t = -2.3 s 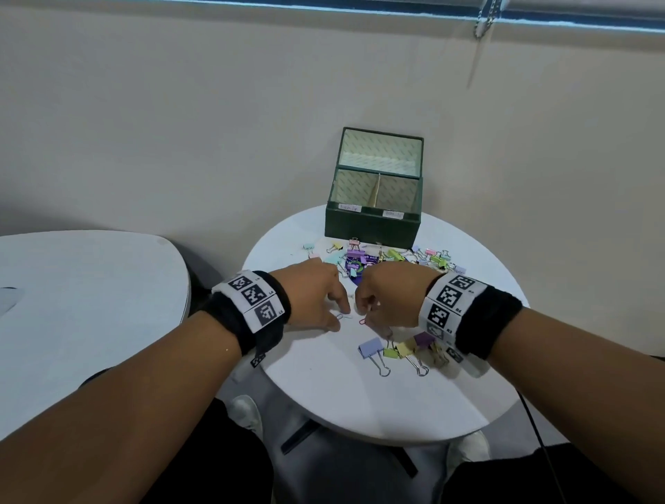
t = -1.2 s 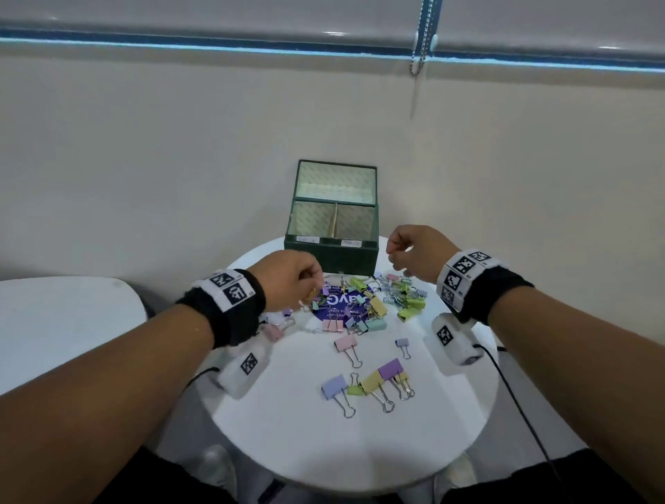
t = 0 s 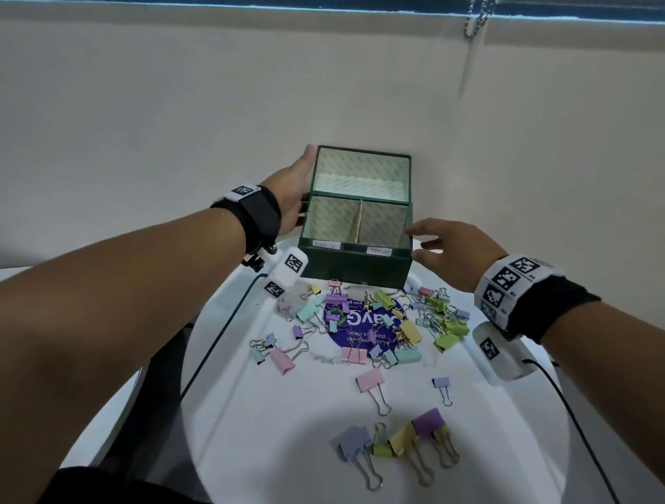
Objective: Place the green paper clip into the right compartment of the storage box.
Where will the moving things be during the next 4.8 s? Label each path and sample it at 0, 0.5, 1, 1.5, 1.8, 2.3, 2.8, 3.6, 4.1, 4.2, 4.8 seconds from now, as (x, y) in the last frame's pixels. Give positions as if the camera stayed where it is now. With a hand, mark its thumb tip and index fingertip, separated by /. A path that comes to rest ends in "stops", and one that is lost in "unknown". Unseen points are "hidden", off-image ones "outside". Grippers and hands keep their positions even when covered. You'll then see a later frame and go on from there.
left hand: (317, 149)/(330, 178) (326, 169)/(317, 190) (278, 298)/(295, 290) (316, 241)/(314, 238) (335, 227)/(318, 235) (310, 292)/(324, 288) (331, 280)/(345, 278) (325, 209)/(327, 213) (311, 256)/(319, 246) (304, 292)/(313, 276) (296, 311)/(305, 302)
right hand: (413, 250)/(403, 230) (429, 297)/(419, 275) (433, 270)/(444, 266) (367, 206)/(374, 196) (402, 229)/(401, 225) (446, 290)/(419, 287) (442, 269)/(440, 277) (421, 287)/(428, 292) (428, 282)/(429, 291) (414, 285)/(413, 283) (367, 231)/(372, 234)

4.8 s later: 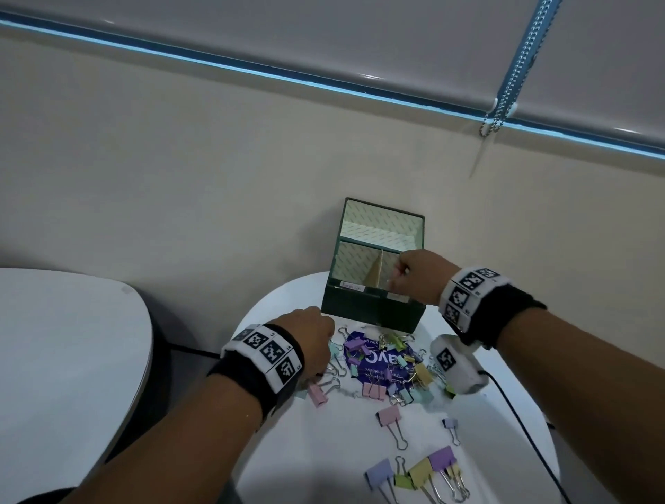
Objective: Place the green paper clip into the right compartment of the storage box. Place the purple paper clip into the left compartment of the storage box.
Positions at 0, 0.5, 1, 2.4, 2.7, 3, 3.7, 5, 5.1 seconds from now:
small purple binder clip: hidden hidden hidden hidden (354, 344) (354, 344) (354, 344) (332, 319) (333, 323)
left hand: (324, 343)/(329, 335) (317, 364)/(317, 344) (324, 329)/(330, 334) (330, 323)/(328, 321) (353, 273)/(350, 270) (365, 270)/(365, 271) (341, 321)/(363, 323) (312, 329)/(330, 338) (315, 342)/(324, 350)
right hand: (393, 278)/(398, 282) (359, 307)/(354, 312) (374, 342)/(365, 342) (416, 281)/(405, 268) (485, 356)/(468, 351) (464, 339)/(450, 326) (469, 334)/(462, 339) (425, 295)/(428, 302) (406, 282)/(408, 286)

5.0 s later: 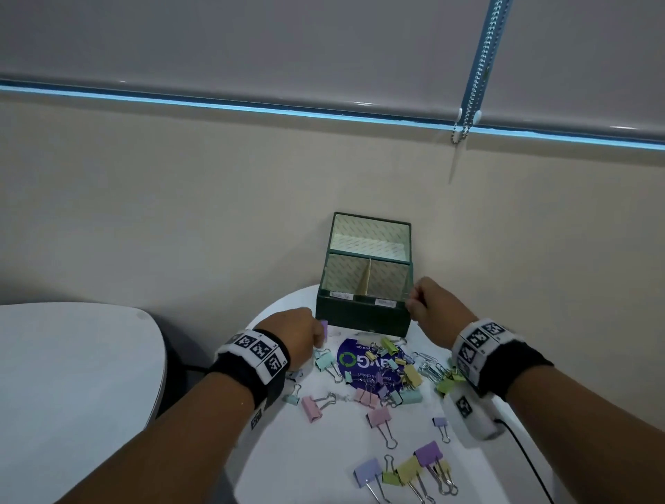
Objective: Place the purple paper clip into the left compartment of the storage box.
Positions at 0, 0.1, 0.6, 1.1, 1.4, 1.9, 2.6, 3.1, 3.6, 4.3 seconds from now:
left hand: (303, 339)/(321, 346) (307, 350)/(316, 358) (313, 346)/(305, 350) (338, 273)/(334, 282) (344, 281)/(353, 273) (339, 335)/(330, 342) (376, 276)/(384, 279) (338, 323)/(345, 321) (333, 368)/(340, 359) (339, 361)/(353, 361)
right hand: (408, 299)/(411, 304) (388, 287)/(390, 291) (382, 274)/(373, 267) (469, 359)/(450, 357) (451, 362)/(442, 356) (440, 349)/(431, 345) (432, 311)/(430, 309) (427, 314)/(415, 318) (418, 362)/(414, 364) (391, 362)/(384, 362)

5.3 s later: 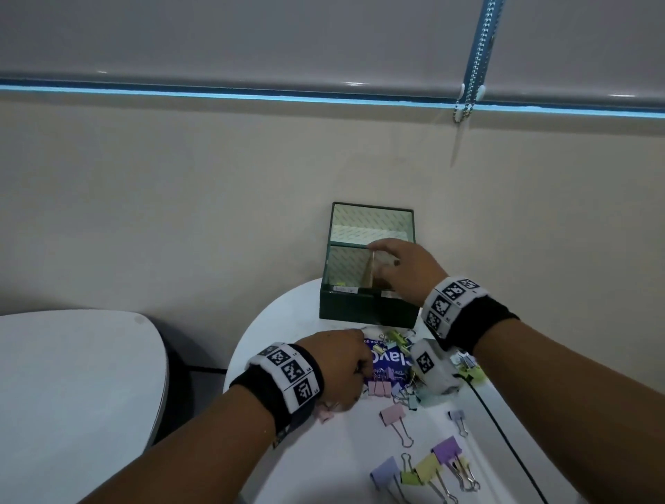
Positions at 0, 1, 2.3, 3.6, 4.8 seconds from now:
left hand: (364, 377)/(367, 373) (351, 269)/(346, 269) (391, 352)/(395, 355) (338, 310)/(340, 300) (344, 371)/(353, 362)
right hand: (379, 265)/(367, 245) (462, 349)/(459, 344) (419, 330)/(420, 338) (392, 264)/(374, 260) (424, 312)/(413, 312)

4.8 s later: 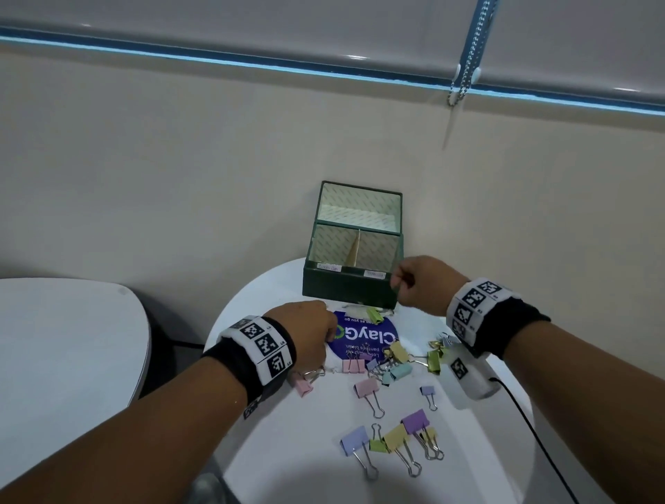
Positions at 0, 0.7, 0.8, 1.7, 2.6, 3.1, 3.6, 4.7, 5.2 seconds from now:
small lavender binder clip: hidden hidden hidden hidden hidden hidden (423, 335) (422, 308) (343, 242)
left hand: (322, 344)/(332, 337) (323, 344)/(312, 336) (322, 343)/(313, 337) (334, 325)/(328, 326) (380, 331)/(391, 320) (390, 323)/(398, 314) (395, 328)/(411, 322) (324, 243)/(337, 221) (289, 338)/(281, 326)
right hand: (404, 292)/(393, 290) (418, 302)/(413, 296) (431, 328)/(428, 318) (428, 335)/(429, 331) (434, 323)/(432, 322) (428, 320)/(420, 316) (424, 330)/(423, 332) (422, 311)/(422, 311) (346, 240)/(343, 236)

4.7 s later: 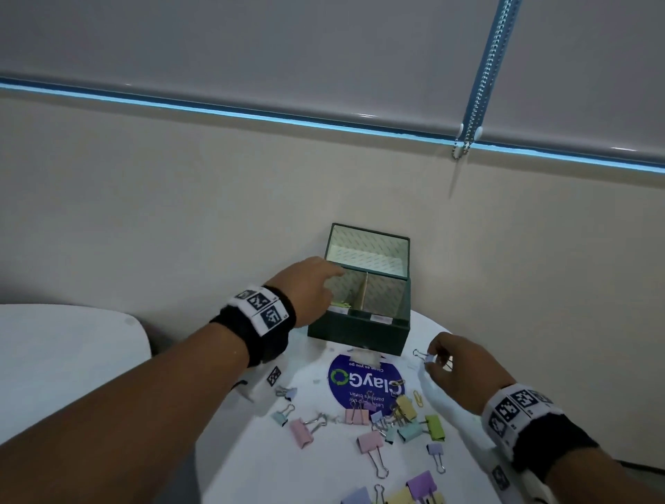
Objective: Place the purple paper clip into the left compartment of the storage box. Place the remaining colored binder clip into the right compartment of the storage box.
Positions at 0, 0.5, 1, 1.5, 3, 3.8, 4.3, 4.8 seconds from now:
medium yellow binder clip: (405, 407) (405, 407) (405, 407) (405, 407) (405, 407) (405, 407) (377, 379) (350, 352)
small lavender binder clip: (428, 357) (349, 285) hidden hidden hidden hidden hidden hidden
left hand: (330, 287)/(344, 265) (290, 384)/(283, 371) (291, 395)/(296, 388) (283, 387)/(287, 379) (342, 288)/(340, 286) (348, 305)/(358, 269) (394, 423)/(413, 415) (351, 364)/(371, 359)
right hand: (427, 361)/(428, 360) (352, 284)/(349, 280) (338, 378)/(323, 372) (360, 416)/(343, 398) (447, 392)/(427, 388) (419, 392)/(404, 386) (420, 377)/(410, 374) (396, 388)/(405, 391)

